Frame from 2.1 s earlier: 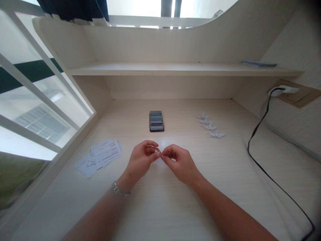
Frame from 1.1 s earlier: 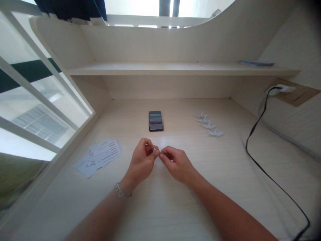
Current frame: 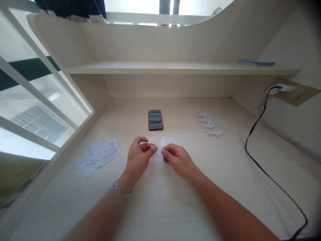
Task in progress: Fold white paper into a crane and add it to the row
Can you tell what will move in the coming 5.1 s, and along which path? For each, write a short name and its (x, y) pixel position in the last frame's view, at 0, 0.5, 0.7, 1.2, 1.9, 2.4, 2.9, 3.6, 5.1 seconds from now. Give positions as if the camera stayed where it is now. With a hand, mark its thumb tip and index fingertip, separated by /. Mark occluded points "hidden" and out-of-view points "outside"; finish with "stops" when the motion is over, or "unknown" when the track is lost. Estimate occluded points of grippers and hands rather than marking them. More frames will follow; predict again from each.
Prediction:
small white folded paper: (158, 149) (161, 149) (160, 150) (160, 153) (161, 158) (162, 161) (161, 151) (177, 150) (160, 146)
left hand: (158, 147)/(148, 142) (159, 148)/(149, 143) (159, 147)/(149, 143) (160, 148)/(159, 148) (160, 148)/(159, 153) (163, 150)/(162, 154) (159, 147)/(159, 149) (157, 156)/(158, 159) (161, 149)/(159, 142)
right hand: (163, 152)/(163, 157) (164, 150)/(164, 156) (163, 151)/(163, 154) (165, 149)/(164, 153) (166, 158)/(167, 160) (165, 156)/(166, 159) (165, 147)/(165, 151) (178, 145)/(178, 148) (163, 150)/(161, 158)

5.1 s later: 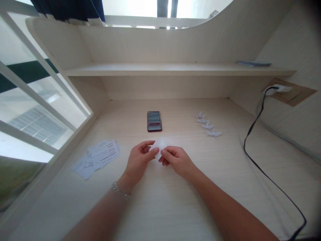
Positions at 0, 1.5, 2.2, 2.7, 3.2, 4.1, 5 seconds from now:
small white folded paper: (159, 147) (163, 155) (163, 155) (164, 157) (163, 158) stops
left hand: (159, 150)/(157, 143) (162, 155)/(161, 155) (162, 155)/(162, 154) (164, 158)/(165, 159) (163, 157)/(163, 156) stops
right hand: (162, 151)/(160, 160) (165, 153)/(164, 150) (166, 153)/(165, 150) (165, 153)/(163, 154) stops

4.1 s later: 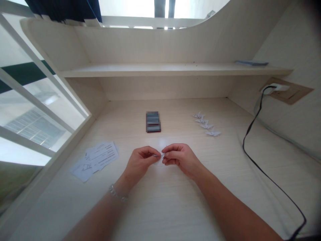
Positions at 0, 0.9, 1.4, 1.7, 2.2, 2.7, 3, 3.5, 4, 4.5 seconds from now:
small white folded paper: (161, 158) (160, 160) (159, 158) (159, 154) (159, 154) (159, 153) (160, 151) (159, 151) (160, 153) (159, 156)
left hand: (161, 157)/(161, 156) (162, 158)/(161, 158) (158, 156)/(161, 153) (157, 151)/(159, 149) (163, 159)/(161, 147) (162, 155)/(160, 148) (159, 152)/(156, 147) (159, 153)/(156, 147) (160, 152)/(159, 147) (160, 153)/(162, 156)

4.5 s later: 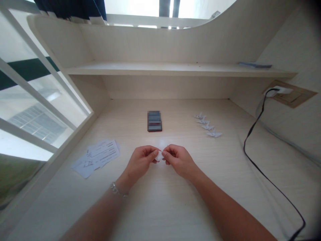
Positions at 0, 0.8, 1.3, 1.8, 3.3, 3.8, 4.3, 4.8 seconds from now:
small white folded paper: (160, 155) (159, 153) (157, 151) (158, 152) (152, 151) (161, 161) (164, 158) (162, 161)
left hand: (161, 152)/(162, 155) (160, 150)/(160, 153) (158, 150)/(158, 152) (160, 151)/(160, 152) (155, 149)/(155, 152) (163, 156)/(165, 161) (159, 159)/(161, 162) (163, 156)/(165, 159)
right hand: (163, 153)/(163, 158) (163, 152)/(162, 156) (166, 148)/(164, 151) (165, 151)/(164, 154) (167, 154)/(167, 157) (164, 154)/(164, 158) (167, 152)/(167, 154) (164, 154)/(164, 157)

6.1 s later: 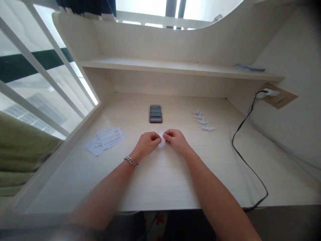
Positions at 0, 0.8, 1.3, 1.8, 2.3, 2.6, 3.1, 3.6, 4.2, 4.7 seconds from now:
small white folded paper: (162, 141) (160, 143) (160, 142) (160, 142) (161, 139) (159, 137) (158, 135) (160, 138) stops
left hand: (160, 140)/(161, 142) (159, 138)/(159, 140) (158, 140)/(157, 142) (160, 139)/(161, 142) (160, 143)/(161, 136) (157, 137)/(157, 135) (158, 136)/(157, 133) (160, 137)/(159, 139) (159, 136)/(159, 134) (158, 136)/(158, 135)
right hand: (165, 136)/(164, 139) (163, 137)/(162, 139) (166, 143)/(164, 144) (162, 140)/(162, 142) (164, 137)/(163, 138) (157, 142)/(158, 134) (161, 135)/(159, 135) (163, 135)/(163, 136) stops

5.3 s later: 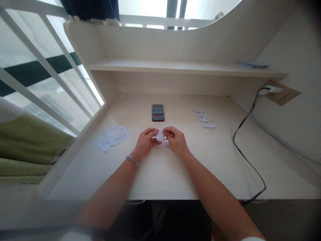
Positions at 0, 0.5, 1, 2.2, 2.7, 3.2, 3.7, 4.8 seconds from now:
left hand: (159, 131)/(159, 132) (161, 136)/(159, 135) (158, 135)/(157, 133) (161, 137)/(163, 129) (162, 136)/(163, 129) (160, 140)/(164, 132) (162, 138)/(165, 134) (162, 136)/(162, 133)

